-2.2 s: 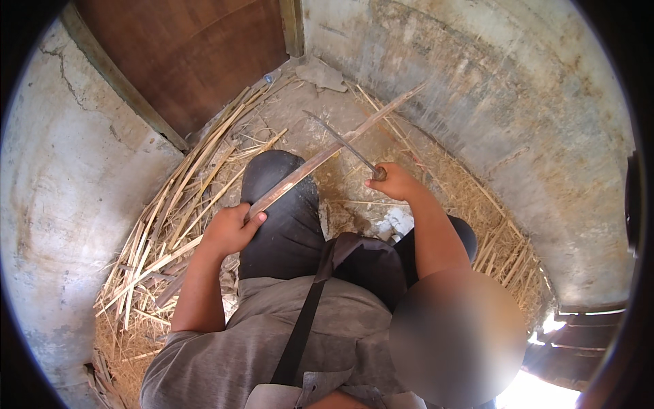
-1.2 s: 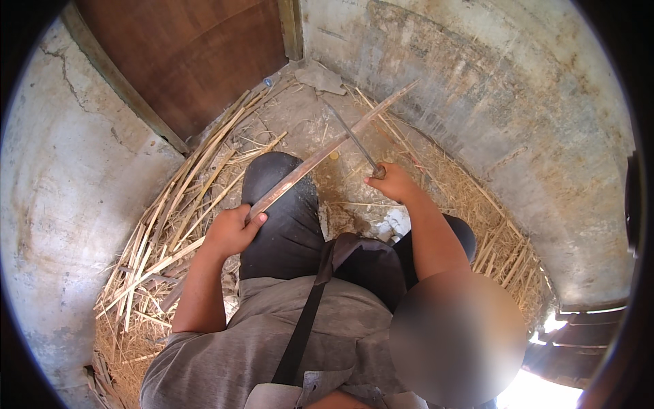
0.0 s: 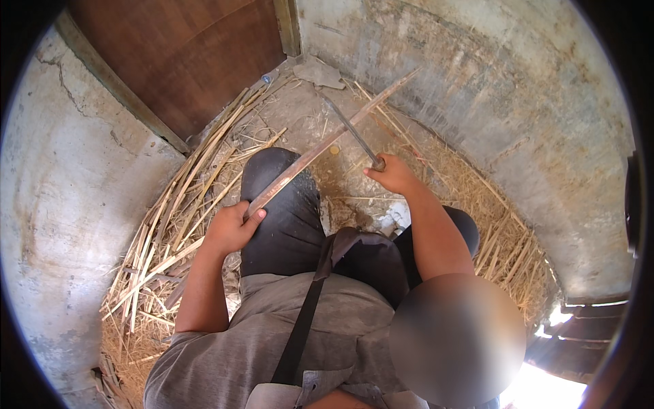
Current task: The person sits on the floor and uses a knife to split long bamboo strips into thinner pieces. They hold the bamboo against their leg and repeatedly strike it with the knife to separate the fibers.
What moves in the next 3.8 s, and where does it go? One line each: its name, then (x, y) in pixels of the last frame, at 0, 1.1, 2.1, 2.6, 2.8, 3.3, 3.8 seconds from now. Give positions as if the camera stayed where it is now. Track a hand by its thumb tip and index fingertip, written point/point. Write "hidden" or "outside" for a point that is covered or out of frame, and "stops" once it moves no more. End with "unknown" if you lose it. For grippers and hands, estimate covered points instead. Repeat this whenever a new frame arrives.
long knife: (353, 131) (331, 153) (356, 130) stops
right hand: (364, 173)/(377, 161) (360, 186)/(366, 170) (370, 174)/(382, 161) stops

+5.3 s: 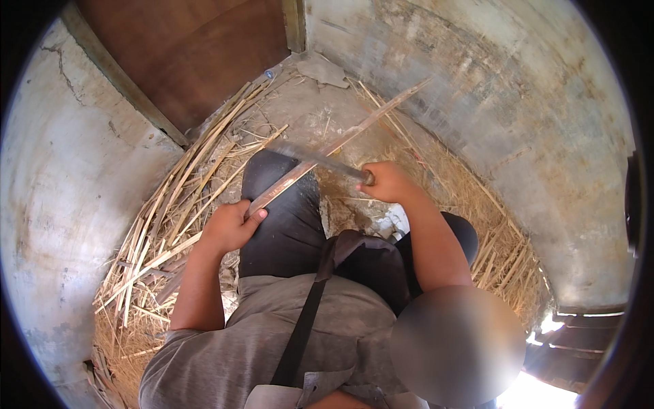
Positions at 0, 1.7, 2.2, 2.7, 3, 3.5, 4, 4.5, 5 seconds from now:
long knife: (327, 163) (357, 135) (343, 146) (350, 137) (351, 137) (351, 137) (345, 140) (339, 144) (348, 137)
right hand: (358, 187)/(364, 176) (371, 176)/(381, 164) (367, 181)/(375, 168) (368, 179)/(380, 164) (369, 179)/(379, 165) (367, 179)/(377, 165) (371, 180)/(379, 166) (368, 182)/(375, 170) (372, 177)/(380, 164)

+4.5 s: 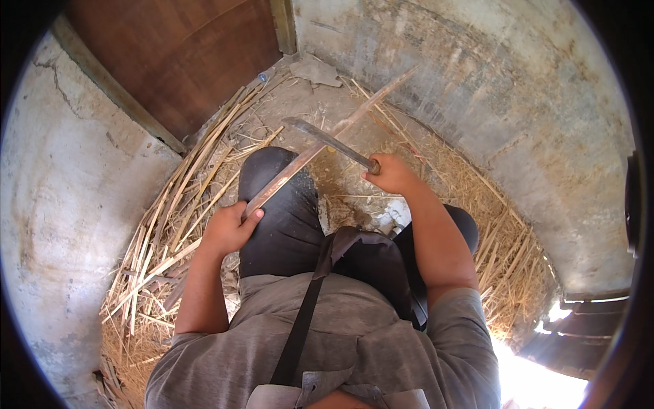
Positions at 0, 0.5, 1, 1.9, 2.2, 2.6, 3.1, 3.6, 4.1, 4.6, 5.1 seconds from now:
long knife: (333, 142) (342, 134) (333, 142) (343, 132) (359, 130) (323, 156) (335, 143) (360, 128) (331, 147) stops
right hand: (364, 178)/(370, 166) (367, 173)/(375, 160) (360, 178)/(369, 165) (364, 174)/(373, 159) (378, 166)/(386, 152) (360, 181)/(365, 168) (360, 178)/(369, 165) (371, 167)/(383, 156) (357, 181)/(365, 169) stops

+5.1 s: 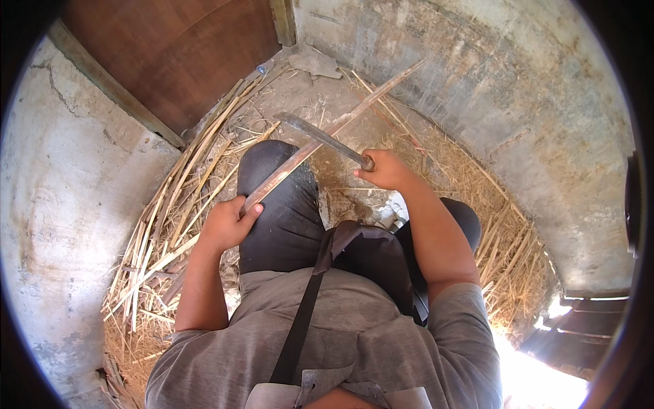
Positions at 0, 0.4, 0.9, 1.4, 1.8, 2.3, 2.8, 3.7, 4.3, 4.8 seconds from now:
long knife: (327, 138) (327, 138) (328, 138) (327, 136) (327, 136) (326, 136) (328, 138) (327, 140) (317, 153) (319, 152)

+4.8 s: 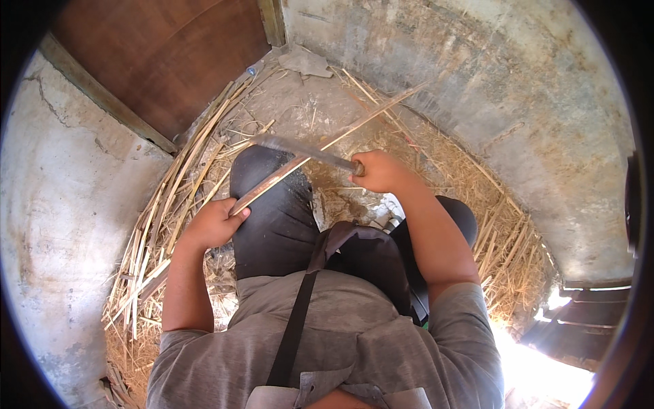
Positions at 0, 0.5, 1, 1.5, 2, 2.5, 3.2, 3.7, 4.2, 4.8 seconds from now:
long knife: (312, 153) (318, 151) (333, 136) (347, 124) (364, 119) (318, 151) (334, 135) (305, 157) (336, 128) (342, 127)
right hand: (353, 181)/(356, 164) (352, 181)/(358, 163) (358, 174)/(364, 159) (363, 165)/(374, 154) (370, 155)/(382, 145) (350, 180)/(356, 164) (356, 172)/(364, 158) (344, 188)/(349, 169) (357, 170)/(367, 154) (362, 169)/(372, 153)

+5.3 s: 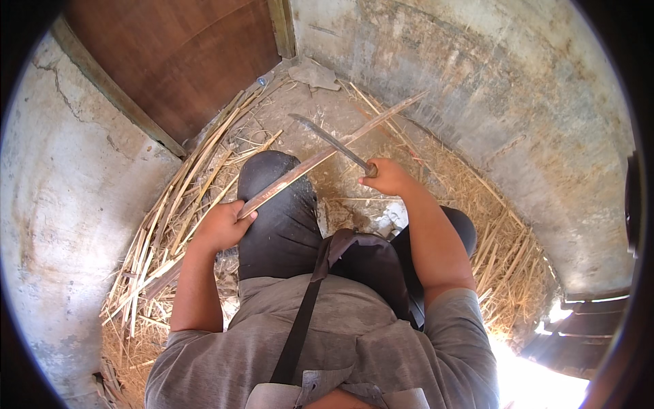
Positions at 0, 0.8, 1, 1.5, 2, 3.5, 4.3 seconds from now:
long knife: (336, 143) (336, 143) (333, 141) (332, 150) (387, 122) (422, 155) (461, 308)
long bamboo strip: (311, 163) (310, 163) (308, 162) (305, 176) (274, 182) (179, 176) hidden
left hand: (255, 216)/(241, 218) (254, 215)/(240, 218) (253, 216)/(240, 219) (246, 232)/(235, 238) (219, 244)/(209, 249) (208, 241)/(202, 238) (229, 233)/(225, 243)
right hand: (359, 182)/(368, 165) (359, 182)/(368, 164) (360, 179)/(368, 164) (363, 180)/(371, 167) (398, 157)/(408, 152) (440, 188)/(449, 176) (442, 323)/(446, 329)

